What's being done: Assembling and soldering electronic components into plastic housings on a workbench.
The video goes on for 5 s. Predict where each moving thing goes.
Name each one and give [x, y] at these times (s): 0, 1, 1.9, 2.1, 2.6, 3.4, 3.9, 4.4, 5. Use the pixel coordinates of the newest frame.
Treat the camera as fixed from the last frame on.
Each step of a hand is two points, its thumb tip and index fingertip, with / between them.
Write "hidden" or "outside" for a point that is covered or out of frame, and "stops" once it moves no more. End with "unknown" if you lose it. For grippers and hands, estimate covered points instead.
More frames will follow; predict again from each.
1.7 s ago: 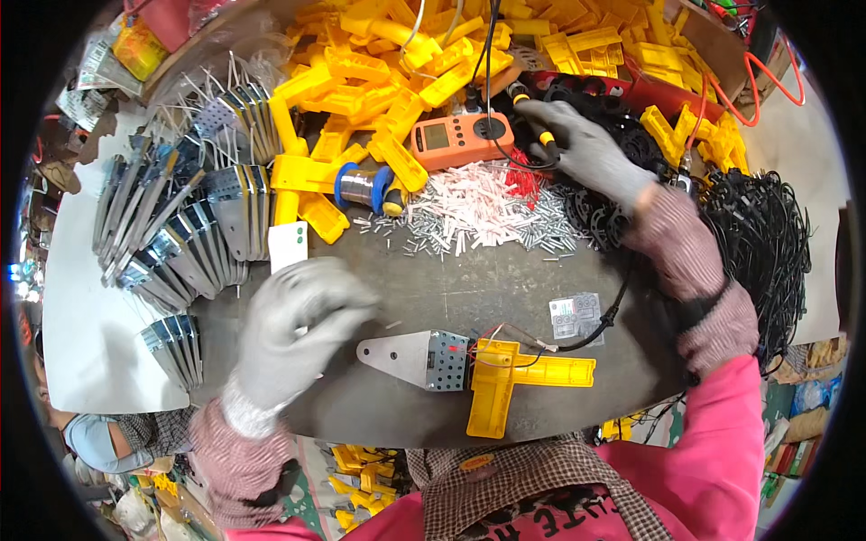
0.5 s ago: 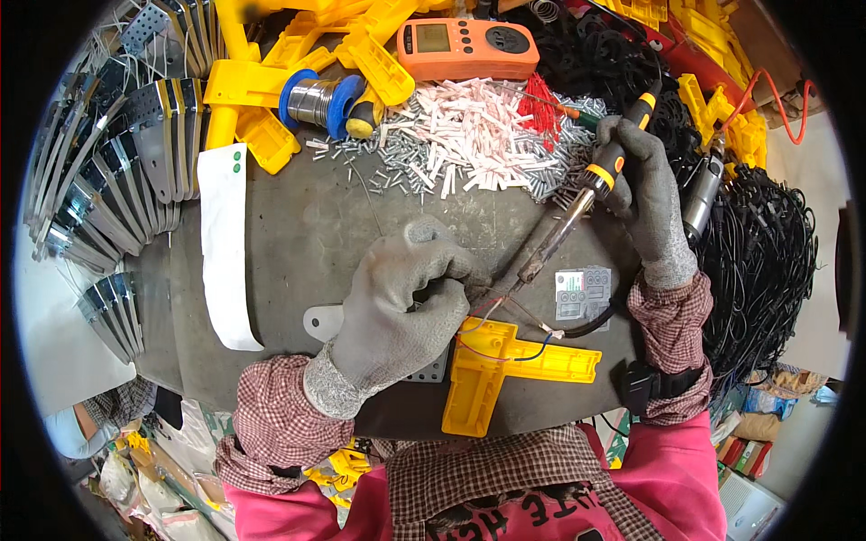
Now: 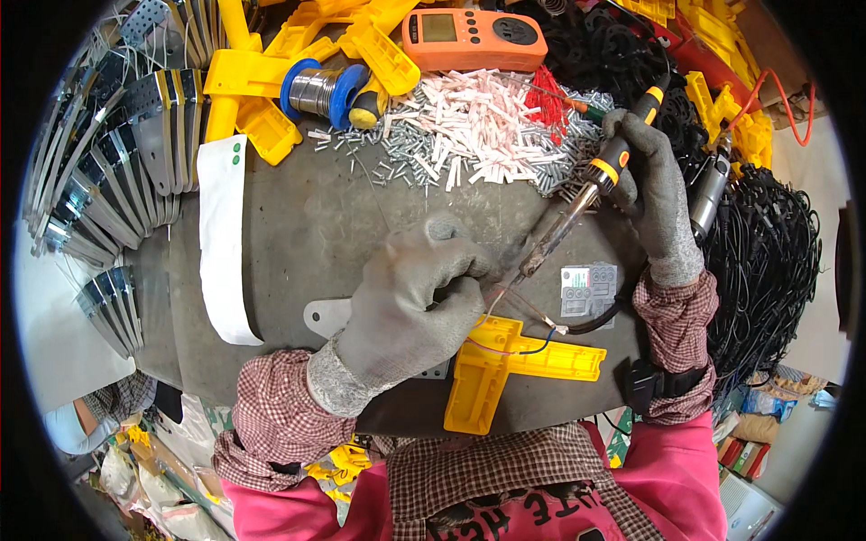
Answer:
black and yellow soldering iron: [597, 181] [600, 217] [622, 191] [590, 198] [659, 82] [568, 26] stops
yellow housing base with metal heating plate: [480, 358] [480, 358] [480, 358] [480, 358] [480, 358] [510, 383] [502, 345] [498, 351] [493, 343]
black power cord: [616, 306] [616, 306] [616, 306] [616, 306] [616, 306] [616, 306] [616, 306] [616, 306] [668, 233]
strand of solder wire: [377, 203] hidden [326, 225] stops
left hand: [450, 286]/[478, 279] [469, 336]/[511, 309] [475, 336]/[466, 326] [480, 342]/[479, 335] [477, 328]/[483, 322] [538, 331]/[548, 323] [469, 336]/[489, 323] [471, 337]/[491, 323] [478, 342]/[503, 340]
right hand: [629, 117]/[606, 135] [630, 140]/[601, 163] [650, 135]/[623, 148] [624, 137]/[593, 154] [669, 109]/[671, 85] [621, 306]/[617, 282] [554, 341]/[546, 322] [543, 334]/[546, 334] [520, 279]/[534, 272]

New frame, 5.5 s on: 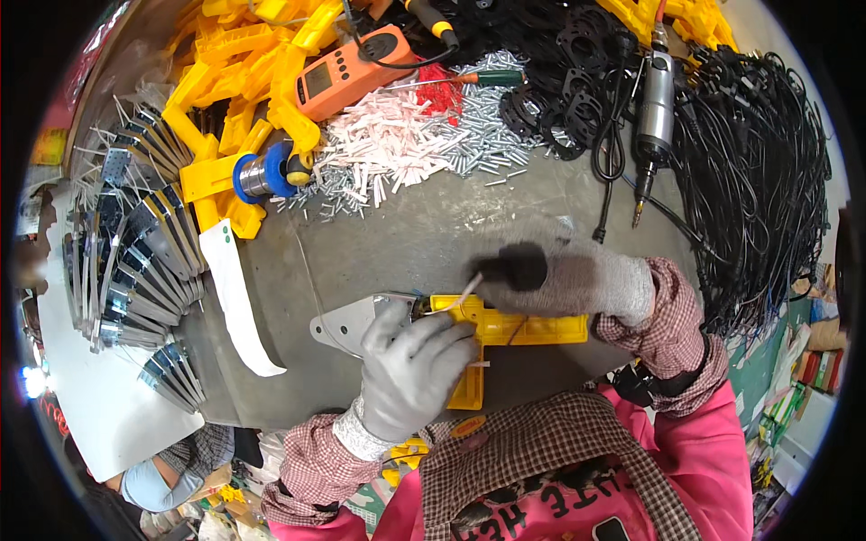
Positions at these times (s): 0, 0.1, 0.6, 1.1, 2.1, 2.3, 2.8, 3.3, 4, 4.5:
yellow housing base with metal heating plate: [464, 321] [461, 317] [465, 319] [443, 305] [441, 299] [318, 332] [318, 332] [437, 290] [441, 299] [443, 301]
green-handled screwdriver: [476, 78] [476, 78] [476, 78] [482, 75] [514, 330] [508, 284] [489, 173] [469, 90] stops
black power cord: [608, 162] [604, 164] [611, 164] [582, 206] [582, 206] [582, 206] [582, 206] [561, 233] [592, 196] [595, 192]
left hand: [448, 359]/[468, 342] [451, 361]/[469, 341] [448, 338]/[460, 323] [447, 350]/[448, 335] [472, 360]/[452, 320] [521, 297]/[509, 225] [537, 266]/[500, 77] [449, 367]/[452, 336] [441, 342]/[446, 325] [460, 341]/[457, 324]
right hand: [478, 299]/[473, 278] [482, 312]/[458, 281] [471, 293]/[463, 275] [514, 79]/[496, 52] [463, 335]/[467, 315] [459, 330]/[449, 306] [431, 287]/[421, 258] [589, 235]/[578, 199] [568, 279]/[556, 263] [576, 279]/[547, 256]

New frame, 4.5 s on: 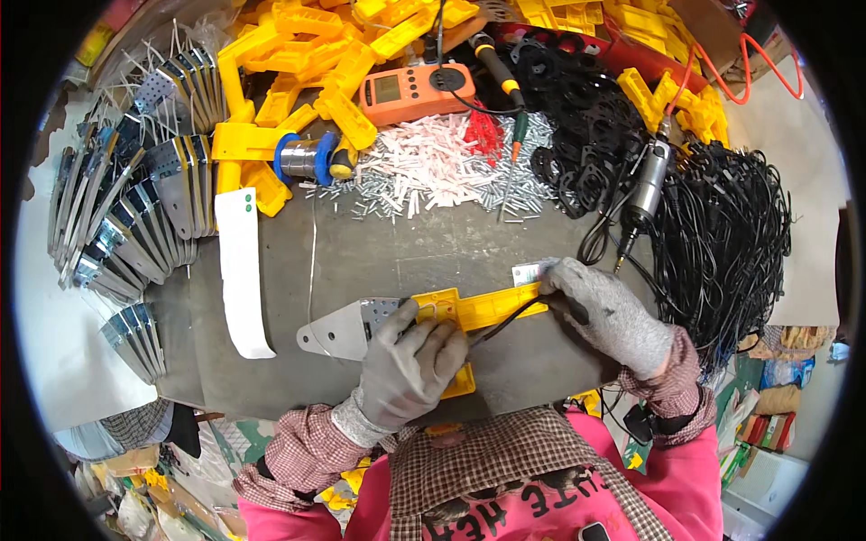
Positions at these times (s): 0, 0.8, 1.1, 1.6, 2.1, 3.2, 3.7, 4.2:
yellow housing base with metal heating plate: [441, 315] [434, 321] [422, 320] [414, 317] [415, 318] [438, 305] [447, 313] [415, 312]
yellow housing cover: hidden hidden hidden hidden [577, 70] [666, 122] [509, 337] [455, 319]
left hand: [456, 352]/[461, 334] [435, 336]/[441, 295] [450, 382]/[453, 348] [457, 391]/[445, 340] [468, 384]/[454, 339] [476, 377]/[454, 330] [484, 387]/[462, 338] [454, 391]/[463, 349]
right hand: [563, 312]/[544, 289] [479, 333]/[460, 296] [473, 333]/[443, 301] [509, 281]/[479, 266] [593, 55]/[599, 44] [652, 107]/[618, 87] [518, 327]/[515, 283] [485, 272]/[488, 255]

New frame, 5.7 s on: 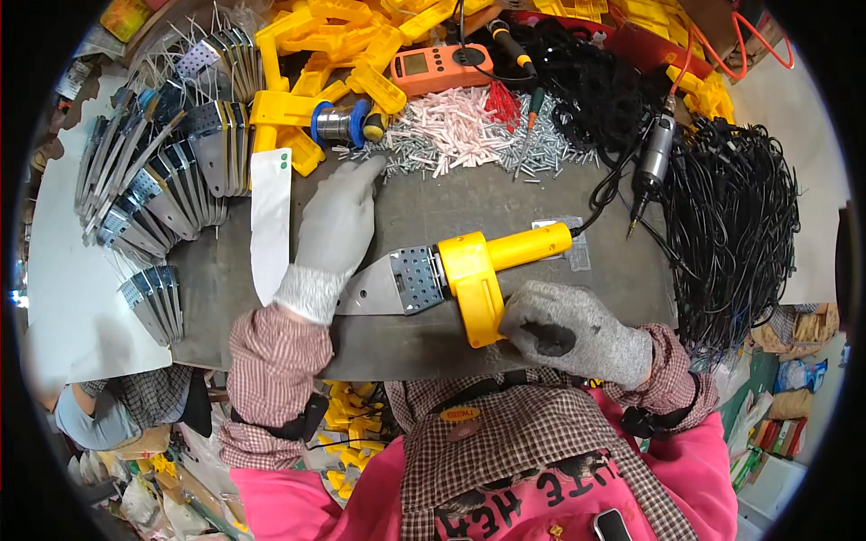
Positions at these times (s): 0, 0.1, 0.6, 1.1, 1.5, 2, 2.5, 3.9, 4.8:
yellow housing base with metal heating plate: [441, 272] [441, 272] [441, 272] [441, 272] [441, 272] [441, 272] [477, 285] [479, 273] [448, 273]
yellow housing cover: [474, 270] [474, 270] [474, 270] [474, 270] [474, 270] [474, 270] [487, 288] [494, 285] [479, 273]
left hand: [368, 187]/[377, 166] [396, 218]/[397, 194] [454, 363]/[477, 347] [424, 155]/[444, 128] [402, 179]/[400, 149] [390, 173]/[387, 170] [529, 231]/[518, 214] [537, 270]/[547, 227] [434, 205]/[438, 200]
right hand: [523, 338]/[511, 326] [522, 344]/[512, 329] [527, 350]/[507, 336] [462, 163]/[464, 162] [448, 160]/[441, 149] [424, 154]/[416, 140] [412, 164]/[392, 150] [602, 239]/[596, 234] [547, 273]/[549, 256]

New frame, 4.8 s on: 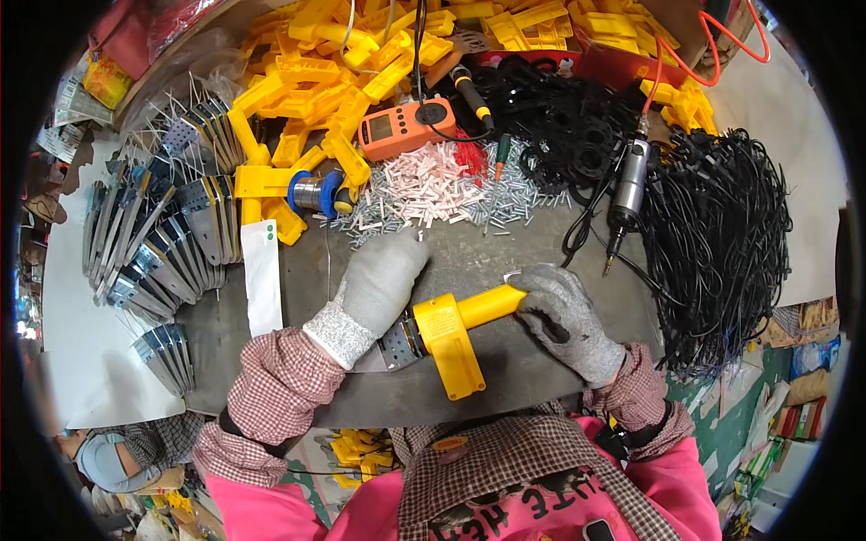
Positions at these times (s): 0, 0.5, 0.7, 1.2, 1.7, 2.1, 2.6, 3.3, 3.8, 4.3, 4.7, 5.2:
yellow housing base with metal heating plate: [421, 331] [426, 335] [427, 335] [451, 335] [427, 321] [432, 322] [448, 303] [459, 293] [458, 297] [443, 323] [443, 333] [435, 350]
yellow housing cover: [451, 329] [455, 329] [458, 328] [463, 347] [469, 356] [475, 358] [492, 346] [503, 345] [504, 344] [465, 330] [461, 355] [465, 353]
silver pneumatic screwdriver: [628, 188] [628, 188] [628, 188] [660, 165] [579, 264] [562, 251] [465, 484] [405, 518] [465, 488] [212, 352] [297, 275] [643, 237]
left hand: [408, 263]/[411, 257] [423, 294]/[452, 271] [424, 305]/[456, 281] [503, 320]/[507, 276] [519, 311]/[517, 279] [519, 317]/[517, 282] [525, 311]/[507, 289] [534, 301]/[514, 285] [532, 300]/[514, 288] [451, 328]/[454, 287] [452, 330]/[444, 281] [448, 363]/[436, 325]
right hand: [522, 318]/[521, 304] [519, 319]/[515, 279] [545, 300]/[546, 264] [651, 188]/[662, 165] [633, 286]/[606, 236] [655, 275]/[617, 223] [532, 530]/[511, 480] outside/[444, 506] outside/[494, 499] [429, 342]/[427, 307] [415, 315]/[396, 284] [647, 213]/[652, 192]

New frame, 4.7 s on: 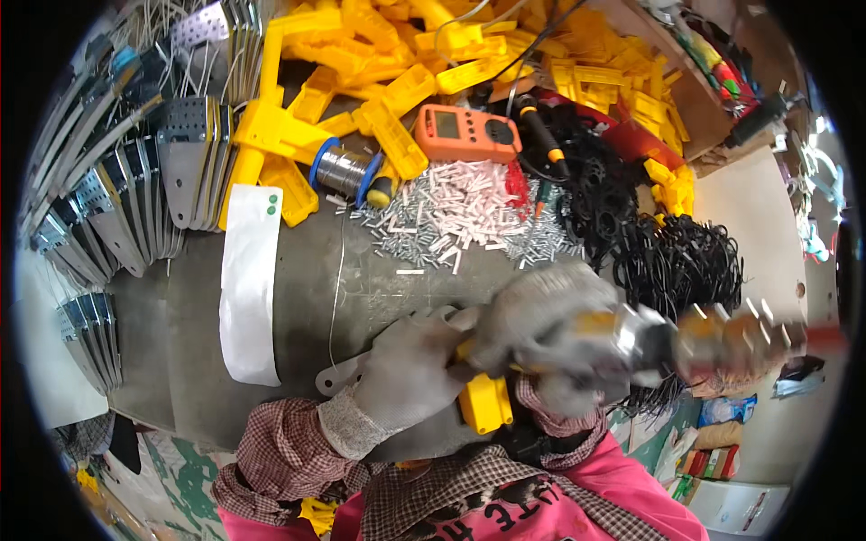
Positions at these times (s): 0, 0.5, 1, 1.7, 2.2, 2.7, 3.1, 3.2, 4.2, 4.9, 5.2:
yellow housing base with metal heating plate: [460, 362] [439, 376] [426, 376] [467, 343] [446, 355] [447, 359] [434, 367] [435, 370] [446, 365] [443, 360] [473, 345]
yellow housing cover: [483, 387] [468, 381] [460, 364] [432, 313] [427, 365] [419, 367] [406, 374] [407, 375] [431, 373] [426, 368] [460, 355]
silver pneumatic screwdriver: [616, 344] [669, 306] [681, 311] [681, 311] [681, 311] [681, 311] [681, 311] [681, 311] [681, 311] [681, 311] [650, 298]
black power cord: [592, 285] [592, 285] [595, 270] [309, 368] [261, 324] stops
left hand: [484, 363]/[481, 311] [469, 395]/[463, 355] [542, 349]/[510, 317] [505, 349]/[492, 338] [510, 262]/[508, 244] [489, 329]/[484, 327] [475, 344]/[472, 338] [473, 347]/[470, 341] [465, 390]/[475, 345] [458, 383]/[466, 349] [489, 363]/[485, 333]
right hand: [511, 357]/[501, 323] [638, 276]/[645, 259] [622, 219]/[642, 182] [588, 184]/[579, 159] [555, 233]/[552, 223] [537, 241]/[532, 218] [565, 281]/[561, 276] [556, 336]/[549, 334] [490, 392]/[479, 375] [511, 384]/[500, 362] [624, 312]/[649, 272]

